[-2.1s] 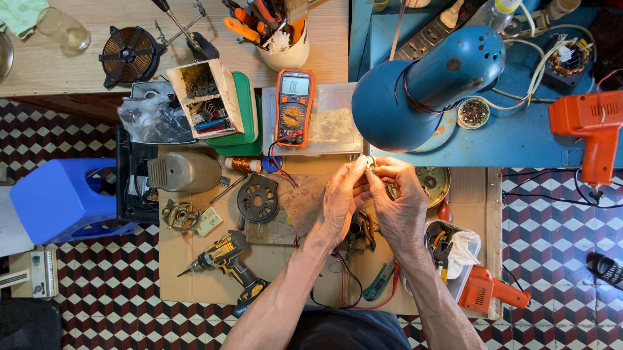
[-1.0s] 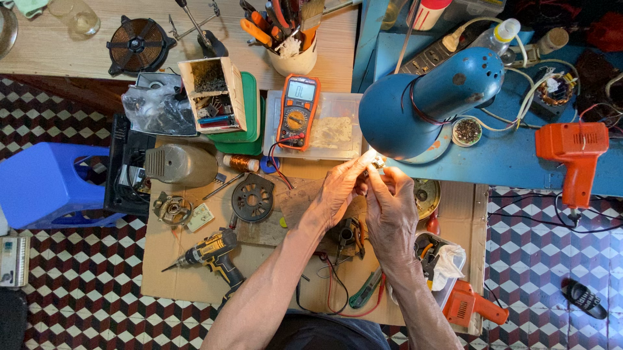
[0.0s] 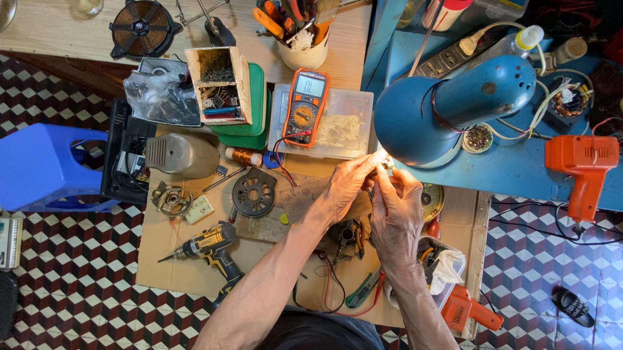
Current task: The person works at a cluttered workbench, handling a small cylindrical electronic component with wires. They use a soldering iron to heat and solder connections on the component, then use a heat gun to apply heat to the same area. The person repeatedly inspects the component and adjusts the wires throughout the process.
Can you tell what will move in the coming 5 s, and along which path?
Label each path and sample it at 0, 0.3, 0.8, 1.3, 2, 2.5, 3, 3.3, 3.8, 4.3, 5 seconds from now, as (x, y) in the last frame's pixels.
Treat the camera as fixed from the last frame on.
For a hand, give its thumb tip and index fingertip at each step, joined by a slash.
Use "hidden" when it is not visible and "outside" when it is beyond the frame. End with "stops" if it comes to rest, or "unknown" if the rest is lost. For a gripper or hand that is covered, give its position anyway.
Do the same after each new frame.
small metal electronic component: (386, 163) (386, 165) (387, 162) (387, 162) (383, 169) (378, 176) (376, 174) (377, 176) (372, 175) (373, 179) (371, 191)
left hand: (378, 155)/(390, 165) (378, 155)/(389, 164) (379, 154)/(390, 165) (378, 154)/(391, 162) (373, 168)/(384, 159) (373, 181)/(375, 165) (375, 183)/(373, 167) (376, 184)/(375, 167) (372, 182)/(373, 163) (367, 176)/(374, 174) (361, 181)/(369, 190)
right hand: (375, 186)/(380, 168) (374, 186)/(380, 168) (374, 186)/(380, 168) (373, 186)/(380, 167) (383, 186)/(385, 174) (390, 182)/(392, 174) (385, 185)/(384, 174) (386, 184)/(382, 177) (385, 183)/(381, 176) (385, 186)/(379, 180) (384, 185)/(384, 183)

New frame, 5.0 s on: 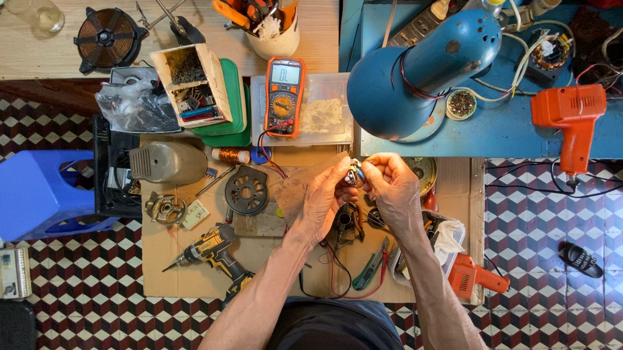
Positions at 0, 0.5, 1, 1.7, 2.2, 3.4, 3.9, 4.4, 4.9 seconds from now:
small metal electronic component: (354, 173) (352, 193) (350, 229) (352, 256) (354, 247) (369, 168) (371, 167) stops
left hand: (343, 164)/(353, 172) (348, 180)/(353, 194) (348, 217)/(351, 221) (339, 250)/(352, 251) (337, 241)/(348, 245) (365, 154)/(375, 156) (368, 157)/(373, 154) (368, 157)/(374, 155) (368, 153)/(379, 155)
right hand: (366, 165)/(367, 163) (363, 190)/(362, 185) (360, 220)/(361, 216) (378, 253)/(371, 242) (405, 217)/(398, 213) (385, 157)/(381, 148) (384, 157)/(380, 148) (386, 156)/(382, 149) (389, 157)/(385, 146)

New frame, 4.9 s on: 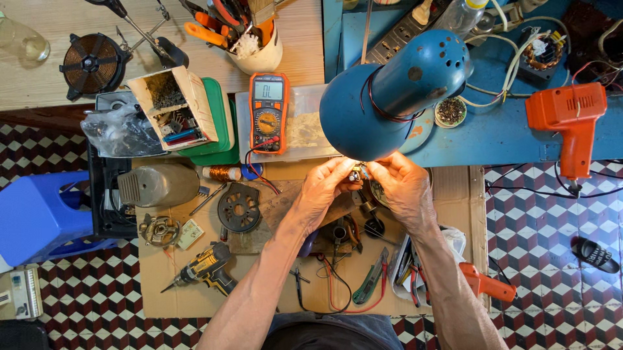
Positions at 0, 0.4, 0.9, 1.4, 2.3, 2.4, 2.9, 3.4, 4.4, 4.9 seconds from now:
small metal electronic component: (357, 173) (357, 172) (354, 170) (378, 179) (390, 184) (389, 185) (383, 190) (381, 192) (369, 174) (370, 176)
left hand: (349, 163)/(362, 162) (345, 160)/(359, 161) (340, 159)/(357, 161) (369, 166)/(382, 168) (382, 190)/(390, 175) (382, 196)/(388, 176) (381, 201)/(386, 180) (387, 202)/(384, 180) (356, 179)/(357, 170) (356, 176)/(360, 169)
right hand: (371, 165)/(367, 154) (369, 164)/(374, 148) (368, 166)/(371, 155) (415, 171)/(416, 160) (397, 195)/(402, 178) (398, 196)/(402, 178) (397, 196)/(394, 183) (398, 194)/(397, 178) (370, 185)/(378, 169) (369, 185)/(377, 171)

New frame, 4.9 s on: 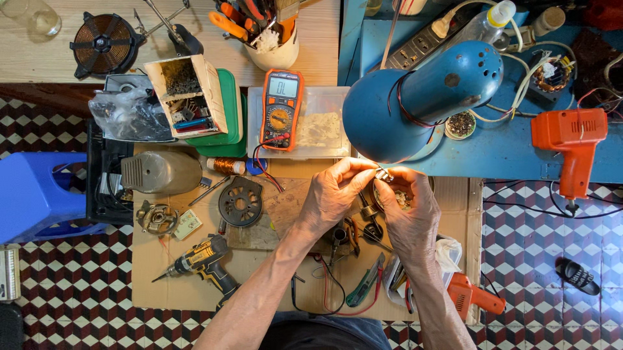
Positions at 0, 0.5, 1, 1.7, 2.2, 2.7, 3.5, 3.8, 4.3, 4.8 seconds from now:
small metal electronic component: (383, 175) (383, 175) (384, 175) (387, 175) (384, 173) (382, 174) (367, 181) (360, 201) (352, 234) (361, 254)
left hand: (369, 174)/(373, 168) (371, 175)/(375, 169) (375, 181)/(376, 172) (376, 181)/(379, 171) (376, 183)/(378, 170) (372, 185)/(374, 176) (356, 191)/(359, 192) (351, 206)/(353, 207) (338, 239)/(343, 238) (354, 263)/(366, 251)
right hand: (382, 184)/(391, 171) (381, 186)/(393, 172) (382, 189)/(395, 180) (384, 189)/(394, 183) (384, 188)/(393, 180) (382, 190)/(394, 175) (370, 202)/(376, 185) (369, 223)/(375, 206) (357, 257)/(361, 241) (374, 274)/(374, 256)

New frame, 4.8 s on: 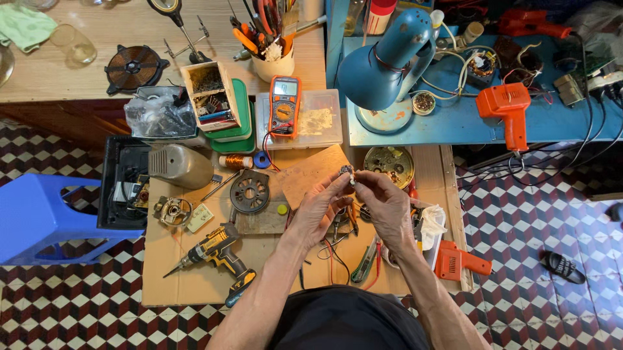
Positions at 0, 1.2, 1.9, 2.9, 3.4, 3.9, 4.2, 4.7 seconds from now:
small metal electronic component: (348, 174) (354, 175) (315, 188) (339, 140) stops
thin metal hand tool: (334, 244) (334, 244) (341, 247) (342, 141) stops
left hand: (342, 178)/(351, 175) (353, 175)/(351, 173) (307, 186)/(310, 182) (330, 139)/(337, 131) (332, 138)/(337, 130) (333, 139)/(335, 132) stops
right hand: (358, 187)/(357, 177) (379, 187)/(375, 184) (351, 239)/(357, 243) (349, 146)/(349, 135) (350, 150)/(348, 136) (349, 149)/(345, 138) stops

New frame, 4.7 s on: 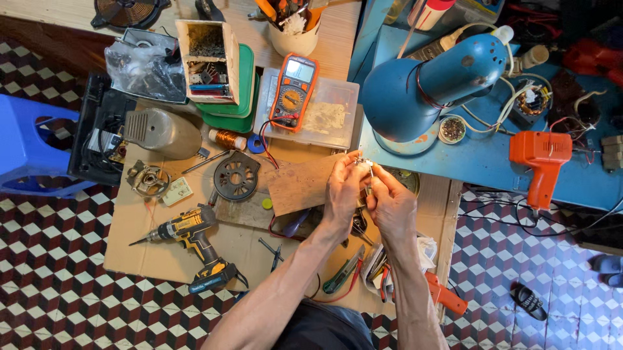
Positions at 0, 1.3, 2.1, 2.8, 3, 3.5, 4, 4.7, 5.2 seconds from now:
small metal electronic component: (364, 164) (334, 180) (333, 178) (330, 176) (332, 175) (338, 171) stops
thin metal hand tool: (371, 175) (345, 187) (342, 186) (342, 183) (343, 182) (346, 182) (344, 182) stops
left hand: (361, 164)/(363, 153) (341, 184)/(338, 175) (338, 185)/(333, 172) (329, 177)/(325, 168) (332, 173)/(328, 160) (338, 179)/(339, 158) stops
right hand: (376, 179)/(372, 164) (350, 189)/(344, 178) (345, 188)/(346, 190) (349, 188)/(345, 185) (351, 188)/(345, 181) (354, 185)/(348, 178) (353, 186)/(347, 184) (351, 187)/(345, 185) (348, 187)/(346, 194)

